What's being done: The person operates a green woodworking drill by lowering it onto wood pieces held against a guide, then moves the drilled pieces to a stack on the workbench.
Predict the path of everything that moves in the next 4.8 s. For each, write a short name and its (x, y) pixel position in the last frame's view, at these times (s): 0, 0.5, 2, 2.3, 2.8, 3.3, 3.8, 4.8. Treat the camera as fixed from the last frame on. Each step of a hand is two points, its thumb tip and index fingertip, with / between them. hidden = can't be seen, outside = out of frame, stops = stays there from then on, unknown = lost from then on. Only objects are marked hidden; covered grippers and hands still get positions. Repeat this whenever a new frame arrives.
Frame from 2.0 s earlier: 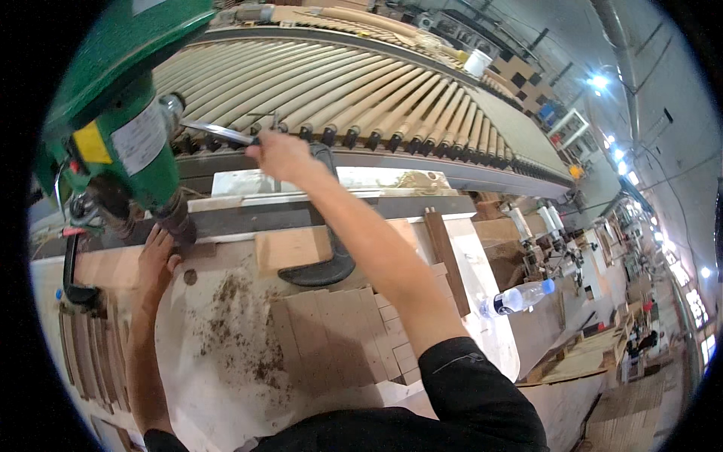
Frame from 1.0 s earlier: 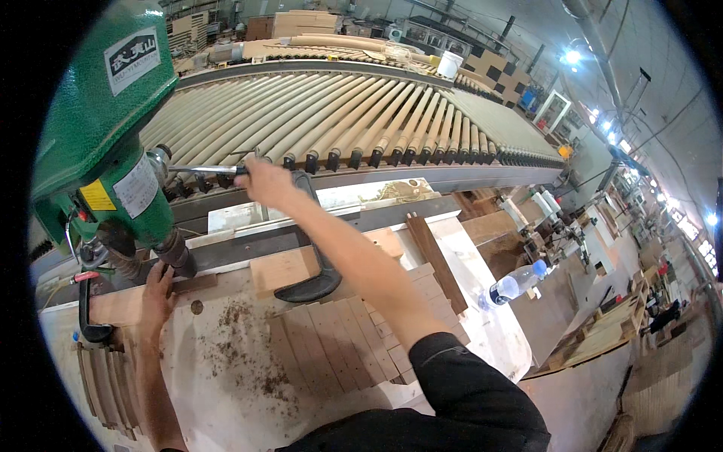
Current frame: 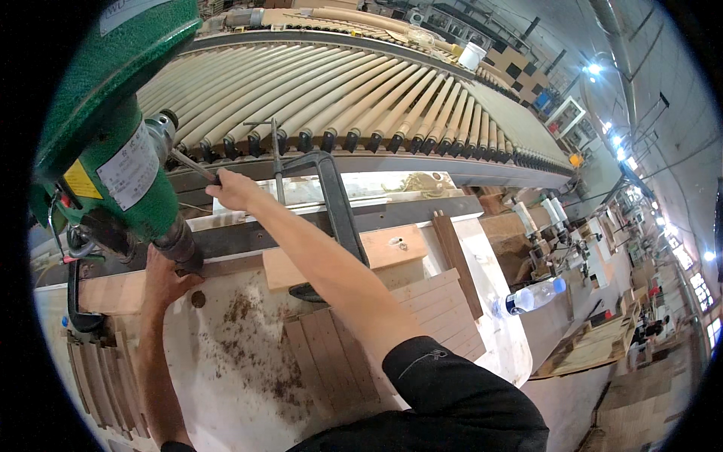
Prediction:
metal drill feed lever with black grip: (195, 167) (204, 163) (256, 103) (262, 106) (257, 110) (258, 108) (255, 110) (246, 114)
narrow brown wood strip: (224, 267) (213, 273) (293, 368) stops
narrow brown wood strip: hidden hidden (138, 411) (138, 411) (138, 411) (139, 413) (140, 408) (165, 398)
left hand: (195, 283)/(183, 245) (195, 279)/(183, 245) (221, 382)/(206, 375) (149, 388)/(139, 384) (147, 408)/(135, 399) (164, 418)/(151, 415) (172, 412)/(160, 411) (179, 410)/(174, 403)
right hand: (206, 192)/(220, 186) (232, 181)/(247, 170) (275, 116)/(287, 112) (277, 117)/(292, 117) (275, 122)/(290, 121) (275, 123)/(292, 109) (276, 121)/(288, 120) (269, 126)/(283, 126)

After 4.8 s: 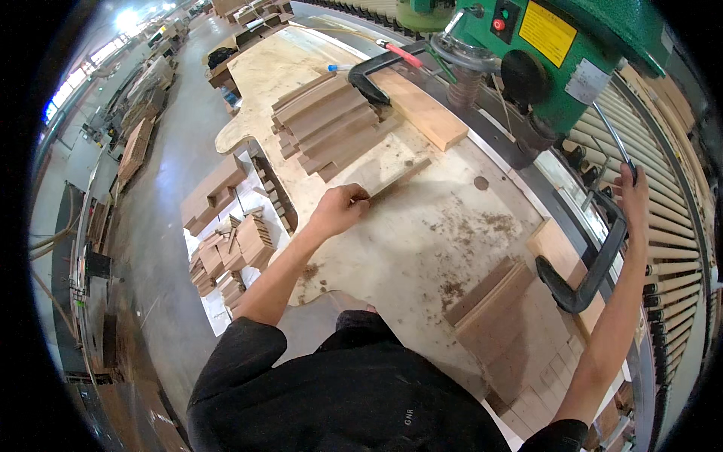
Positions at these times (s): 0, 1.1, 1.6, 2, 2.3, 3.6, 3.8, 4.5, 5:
metal drill feed lever with black grip: (616, 138) (611, 128) (610, 133) (580, 142) hidden (574, 136) (583, 138) (614, 147) (607, 123)
narrow brown wood strip: (394, 182) (496, 179) (496, 172) (496, 171) (501, 172) (516, 192) (523, 199) (517, 201) (489, 262)
left hand: (359, 201)/(361, 195) (476, 177)/(485, 171) (484, 164)/(497, 139) (480, 166)/(495, 142) (484, 165)/(499, 143) (486, 173)/(501, 137) (492, 177)/(513, 147) (494, 192)/(502, 179) (451, 282)/(445, 273)
right hand: (624, 162)/(625, 172) (617, 153)/(627, 160) (613, 158)/(623, 164) (569, 149)/(570, 153) (553, 134)/(554, 135) (567, 149)/(571, 159) (556, 144)/(557, 137) (623, 172)/(632, 171) (620, 158)/(626, 164)

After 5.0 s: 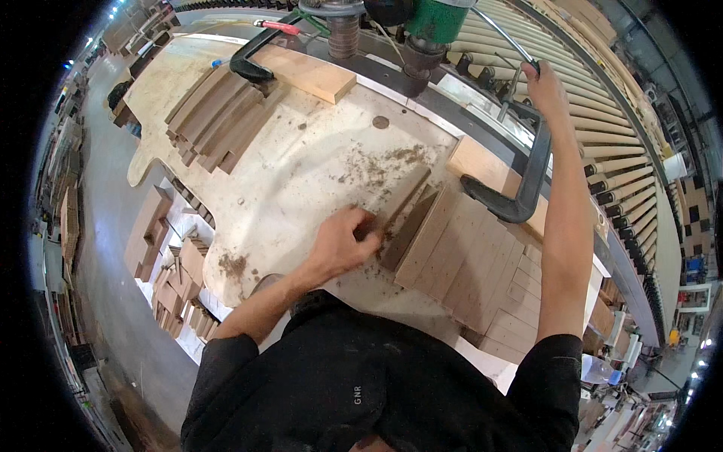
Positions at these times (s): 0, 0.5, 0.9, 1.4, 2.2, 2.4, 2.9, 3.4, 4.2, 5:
metal drill feed lever with black grip: (505, 36) (522, 51) (519, 52) (516, 53) (514, 54) (510, 46) (506, 48) (504, 49) (472, 65) (517, 42)
narrow brown wood strip: (404, 201) (412, 234) stops
narrow brown wood strip: (194, 90) (194, 90) (194, 90) (198, 92) (198, 89) (311, 106) (390, 119) (390, 114) (394, 118) (387, 112)
left hand: (376, 234)/(368, 227) (400, 260)/(396, 243) (240, 143)/(235, 127) (195, 120)/(189, 112) (194, 108)/(196, 98) (277, 112)/(283, 103) (366, 117)/(370, 112) (363, 103)/(368, 101) (374, 108)/(383, 83) (353, 99)/(365, 74)
right hand: (526, 66)/(536, 71) (534, 72)/(543, 80) (533, 70)/(543, 78) (528, 73)/(541, 75) (529, 74)/(539, 81) (525, 70)/(536, 76) (522, 73)/(534, 81) (519, 74)/(531, 82) (460, 72)/(472, 73) (539, 61)/(552, 73)

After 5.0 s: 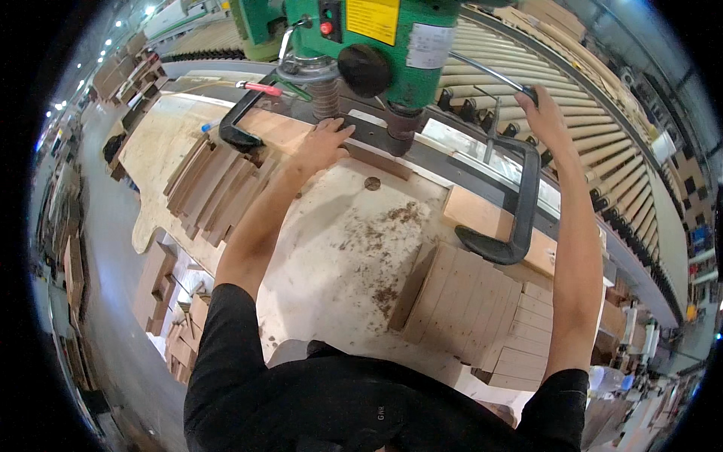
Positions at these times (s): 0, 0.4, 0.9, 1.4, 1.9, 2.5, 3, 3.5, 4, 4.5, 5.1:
metal drill feed lever with black grip: (494, 75) (483, 82) (486, 81) (489, 81) (496, 66) (496, 60) (506, 71) (505, 73) (490, 67) (486, 74) (488, 74)
narrow brown wood strip: (377, 160) (411, 176) (419, 180) (413, 178) (400, 238) (413, 273) (413, 285) stops
narrow brown wood strip: hidden hidden hidden hidden hidden hidden (221, 194) (220, 178) (271, 176) (378, 172) (383, 164)
left hand: (343, 154)/(351, 126) (378, 170)/(382, 134) (385, 169)/(389, 128) (382, 178)/(381, 161) (375, 268)/(372, 263) (400, 301)/(394, 278) (266, 220)/(258, 201) (221, 207)/(219, 195) (257, 202)/(259, 194) (353, 172)/(359, 166) (367, 160)/(370, 134)
right hand: (518, 92)/(531, 100) (501, 105)/(515, 115) (431, 110)/(445, 104) (511, 104)/(524, 102) (520, 82)/(530, 92) (518, 77)/(528, 90) (527, 90)/(538, 84) (526, 88)/(538, 85) (516, 86)/(529, 84) (514, 97)/(526, 104) (512, 98)/(514, 91)

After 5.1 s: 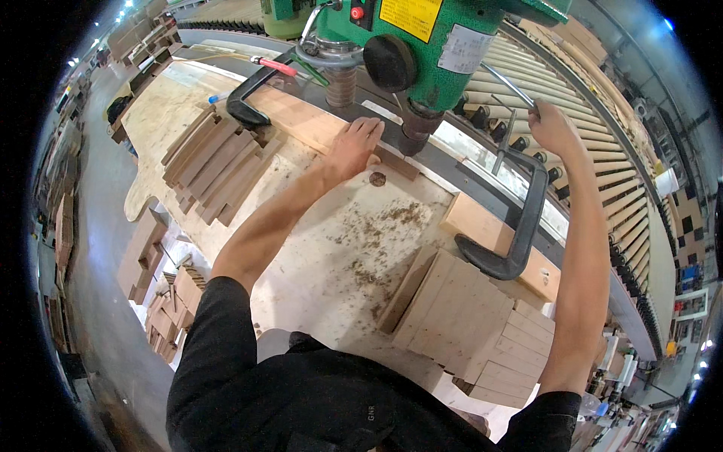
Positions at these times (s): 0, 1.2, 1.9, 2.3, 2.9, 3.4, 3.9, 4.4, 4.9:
metal drill feed lever with black grip: (511, 87) (490, 95) (488, 104) (487, 109) (501, 90) (511, 97) (521, 103) (520, 80) (516, 74)
narrow brown wood strip: (391, 162) (392, 162) (393, 164) (392, 162) (418, 182) (423, 184) (420, 179) (412, 188) (408, 285)
left hand: (374, 155)/(381, 129) (373, 155)/(380, 127) (375, 158)/(382, 132) (367, 155)/(380, 129) (386, 164)/(388, 128) (389, 168)/(398, 126) (395, 165)/(394, 138) (385, 184)/(376, 170) (394, 325)/(379, 311)
right hand: (532, 115)/(534, 108) (490, 120)/(496, 125) (452, 110)/(453, 104) (479, 124)/(487, 126) (515, 119)/(522, 119) (448, 109)/(454, 105) (524, 122)/(537, 128) (539, 102)/(552, 109) (538, 97)/(549, 101)

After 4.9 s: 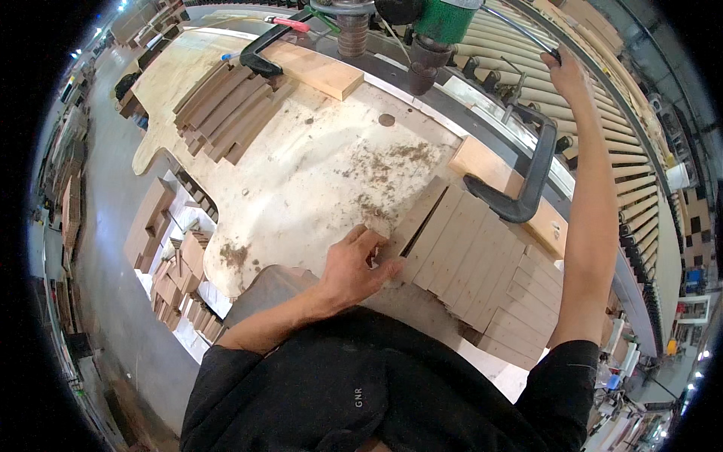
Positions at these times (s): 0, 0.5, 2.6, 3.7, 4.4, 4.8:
metal drill feed lever with black grip: (520, 31) (524, 36) (509, 37) (479, 55) (512, 45) (485, 63)
narrow brown wood strip: hidden hidden (397, 109) (397, 112) (425, 128) (430, 129)
left hand: (398, 261)/(382, 247) (391, 214)/(384, 195) (376, 107)/(382, 102) (376, 104)/(384, 85) (391, 107)/(399, 80) (395, 111)/(402, 76)
right hand: (542, 52)/(553, 58) (543, 57)/(554, 63) (534, 61)/(544, 67) (480, 75)/(490, 84) (535, 65)/(544, 75) (481, 78)/(489, 88)

